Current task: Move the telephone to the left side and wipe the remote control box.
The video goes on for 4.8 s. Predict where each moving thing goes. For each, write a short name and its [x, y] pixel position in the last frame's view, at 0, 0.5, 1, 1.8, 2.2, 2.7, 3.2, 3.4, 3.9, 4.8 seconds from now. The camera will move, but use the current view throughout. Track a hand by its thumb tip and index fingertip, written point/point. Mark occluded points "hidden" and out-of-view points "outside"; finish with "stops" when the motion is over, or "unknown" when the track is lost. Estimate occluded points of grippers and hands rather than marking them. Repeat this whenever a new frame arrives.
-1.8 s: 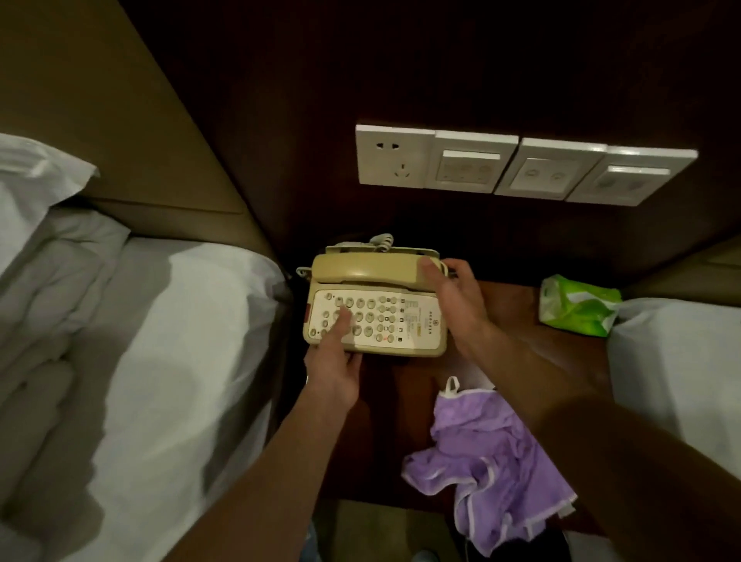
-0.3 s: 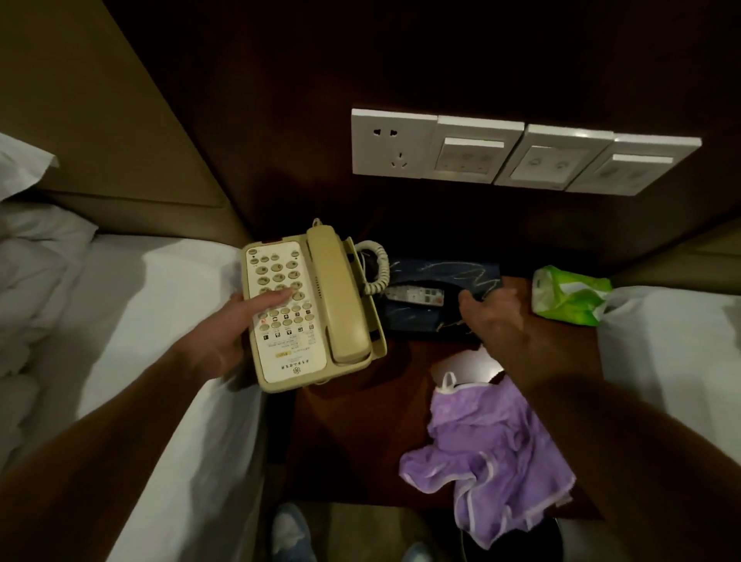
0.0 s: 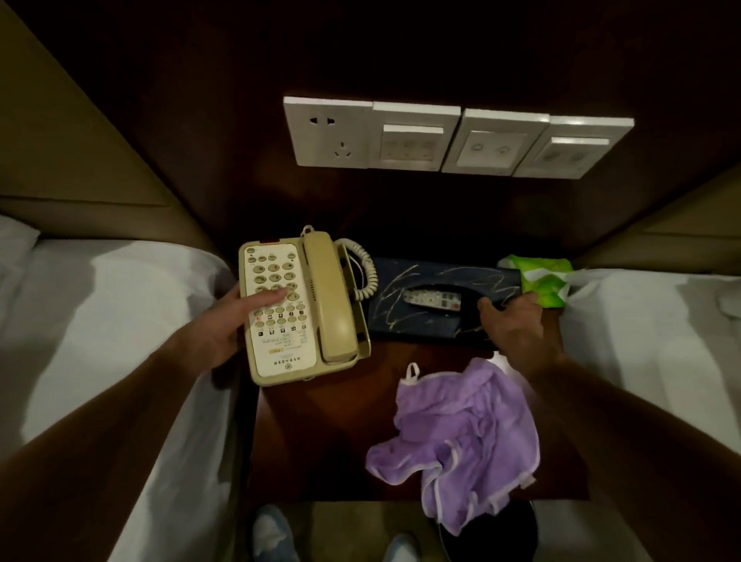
beige corded telephone: [301, 308] [312, 310] [321, 310] [314, 309] stops
dark blue box with remote control: [442, 301] [454, 302] [468, 301] stops
purple cloth with white trim: [460, 438] [460, 438] [460, 438] [464, 435] [469, 435] [461, 430] [414, 330] [414, 314] [415, 325] [415, 326]
left hand: [287, 297]/[285, 282] [311, 284]/[294, 285] [319, 307]/[285, 297] [460, 425]/[423, 409] [469, 403]/[441, 389] [425, 375]/[426, 367] [401, 298]/[387, 306] [404, 294]/[397, 291] [388, 281]/[387, 268] [380, 270]/[381, 261]
right hand: [482, 297]/[519, 303] [490, 297]/[527, 301] [514, 387]/[529, 373] [471, 426]/[496, 395] [492, 436]/[493, 421] [479, 379]/[491, 392] [420, 282]/[444, 273] [427, 252]/[443, 245] [400, 286]/[401, 267] [421, 290]/[407, 271]

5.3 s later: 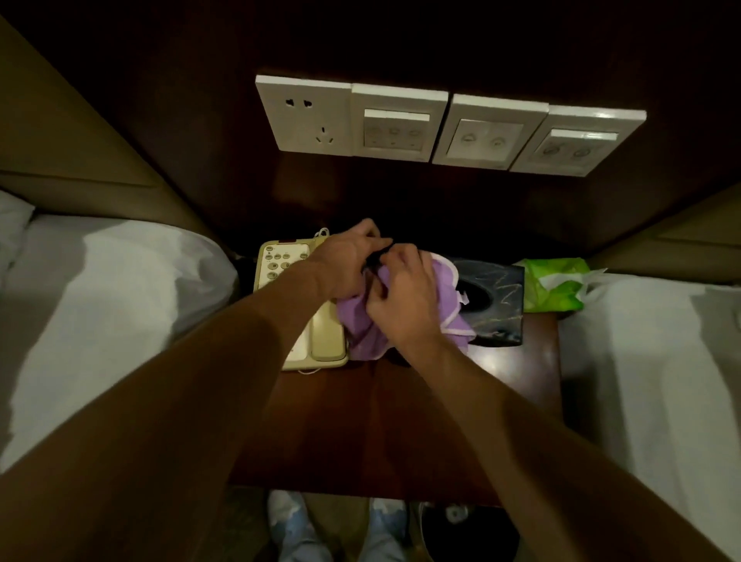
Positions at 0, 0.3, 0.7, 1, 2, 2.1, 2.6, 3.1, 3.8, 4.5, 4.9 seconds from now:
purple cloth with white trim: [403, 311] [418, 310] [412, 310] [413, 299] [436, 306] [412, 305] [467, 312] [486, 317] [437, 308] [408, 342] [403, 344]
left hand: [367, 271]/[392, 237] [371, 287]/[382, 235] [364, 290]/[374, 238] [360, 293]/[372, 245] [376, 289]/[385, 243] [373, 287]/[387, 243] [375, 288]/[386, 244] [375, 288]/[387, 244] [375, 287]/[400, 239] stops
right hand: [378, 282]/[385, 264] [418, 290]/[421, 254] [399, 292]/[385, 277] [383, 282]/[374, 267] [446, 285]/[441, 259] [402, 284]/[399, 254] [489, 288]/[491, 273] [517, 299]/[510, 276] [437, 278]/[434, 260] [391, 341]/[378, 309] [387, 374]/[380, 312]

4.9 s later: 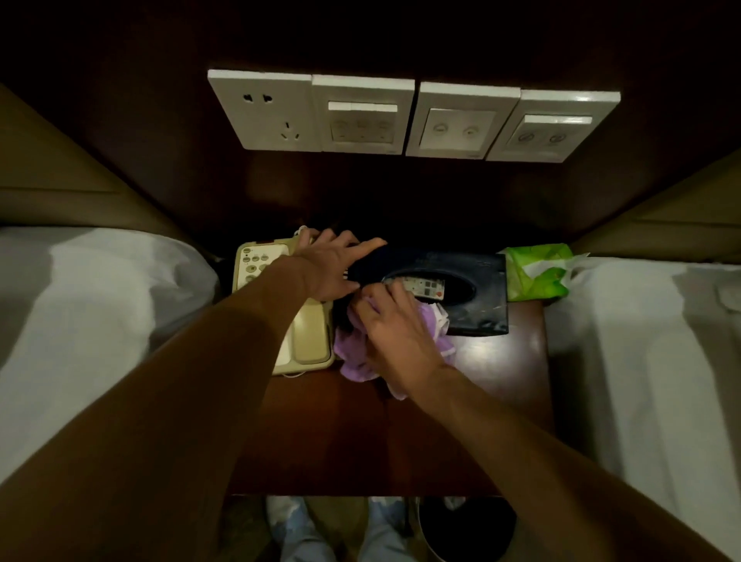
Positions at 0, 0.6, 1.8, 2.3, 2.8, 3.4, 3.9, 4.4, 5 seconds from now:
purple cloth with white trim: [388, 342] [394, 345] [488, 364] [494, 343] [489, 340] [485, 330] [481, 333] [454, 312] [435, 314]
left hand: [360, 281]/[382, 236] [359, 284]/[381, 236] [357, 287]/[378, 235] [367, 296]/[382, 230] [393, 331]/[378, 235] stops
right hand: [373, 373]/[363, 311] [384, 345]/[389, 308] [511, 354]/[514, 319] [492, 300]/[495, 281] [495, 314]/[486, 292] [501, 290]/[495, 265] [498, 300]/[497, 278] [394, 276]/[385, 243] [447, 261]/[440, 249]

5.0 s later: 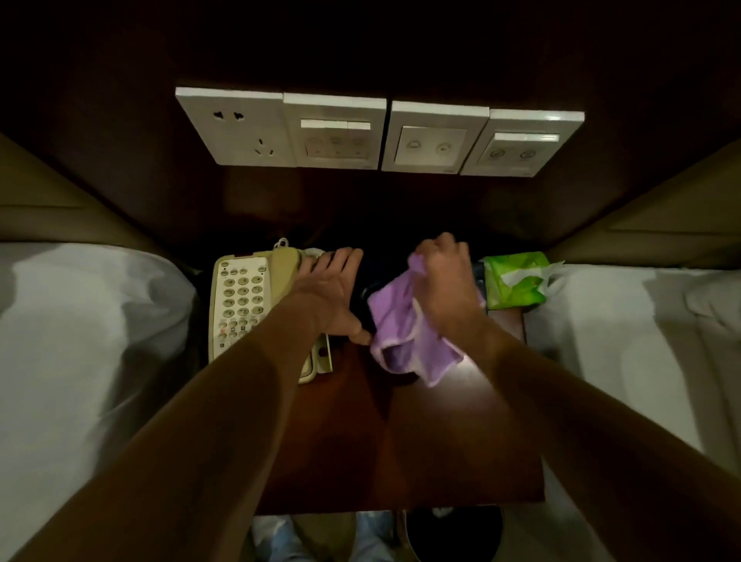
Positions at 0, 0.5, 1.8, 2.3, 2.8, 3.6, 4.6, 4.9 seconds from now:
purple cloth with white trim: [417, 324] [424, 317] [490, 329] [465, 357] [359, 363] [429, 318] [413, 330] [457, 342]
left hand: [372, 341]/[360, 246] [375, 341]/[359, 247] [377, 340]/[358, 244] [351, 351]/[347, 246] [338, 335]/[341, 244] [349, 342]/[340, 250] [350, 345]/[355, 247] [348, 345]/[356, 246]
right hand: [428, 272]/[420, 259] [449, 281]/[442, 271] [485, 298]/[473, 279] [466, 336]/[457, 308] [361, 315]/[350, 296] [453, 267]/[452, 261] [399, 289]/[390, 264] [482, 319]/[471, 303]

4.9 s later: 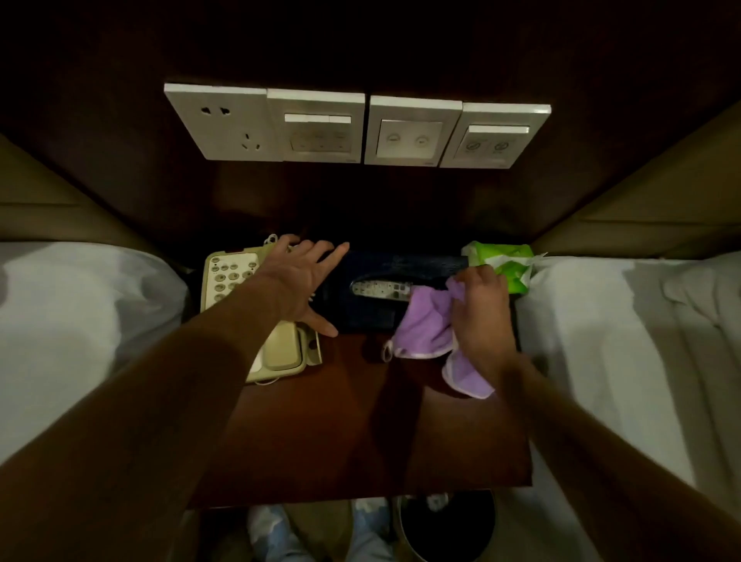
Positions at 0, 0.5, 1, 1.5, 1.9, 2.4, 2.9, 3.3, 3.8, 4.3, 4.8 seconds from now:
dark blue box with remote control: [391, 292] [391, 292] [391, 292] [391, 292] [391, 292] [391, 292] [406, 272] [400, 268] [400, 265] [393, 265] [392, 265]
purple cloth with white trim: [443, 331] [364, 352] [440, 357] [413, 357] [483, 384] [476, 415] stops
left hand: [338, 336]/[344, 240] [331, 345]/[345, 240] [336, 345]/[346, 241] [330, 341]/[346, 242] [353, 337]/[344, 242] [354, 336]/[354, 242] [364, 315]/[374, 228] [360, 311]/[369, 224] [366, 306]/[389, 239] [360, 303]/[361, 264] [358, 305]/[361, 265]
right hand: [467, 308]/[456, 293] [369, 350]/[365, 315] [422, 324]/[407, 309] [423, 327]/[410, 307] [492, 360]/[480, 336] [444, 331]/[440, 291] [440, 309]/[438, 273] [434, 305]/[431, 268] [516, 289]/[513, 261] [492, 291]/[482, 261] [487, 296]/[471, 263]

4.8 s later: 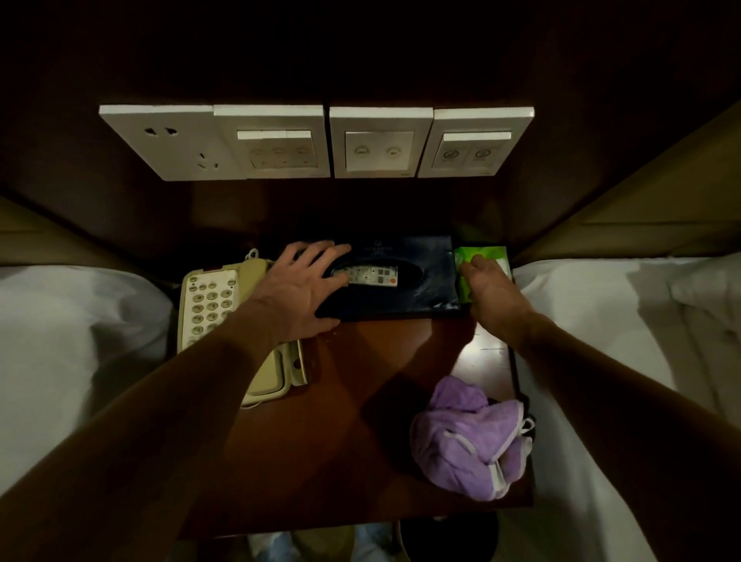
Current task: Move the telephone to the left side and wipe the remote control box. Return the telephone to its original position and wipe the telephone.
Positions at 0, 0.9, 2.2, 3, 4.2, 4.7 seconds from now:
beige corded telephone: [239, 330] [236, 334] [232, 343] [224, 393] [290, 413] [286, 419]
purple cloth with white trim: [470, 439] [470, 439] [470, 439] [470, 439] [470, 439] [455, 443]
left hand: [342, 322]/[345, 279] [204, 344]/[161, 328] [186, 342]/[176, 343] [197, 456]/[210, 442] [249, 443]/[219, 444] [298, 415]/[288, 358]
right hand: [481, 305]/[463, 270] [220, 362]/[256, 326] [228, 366]/[271, 334] [252, 396]/[252, 347] [308, 429]/[340, 372] [429, 455]/[473, 391]

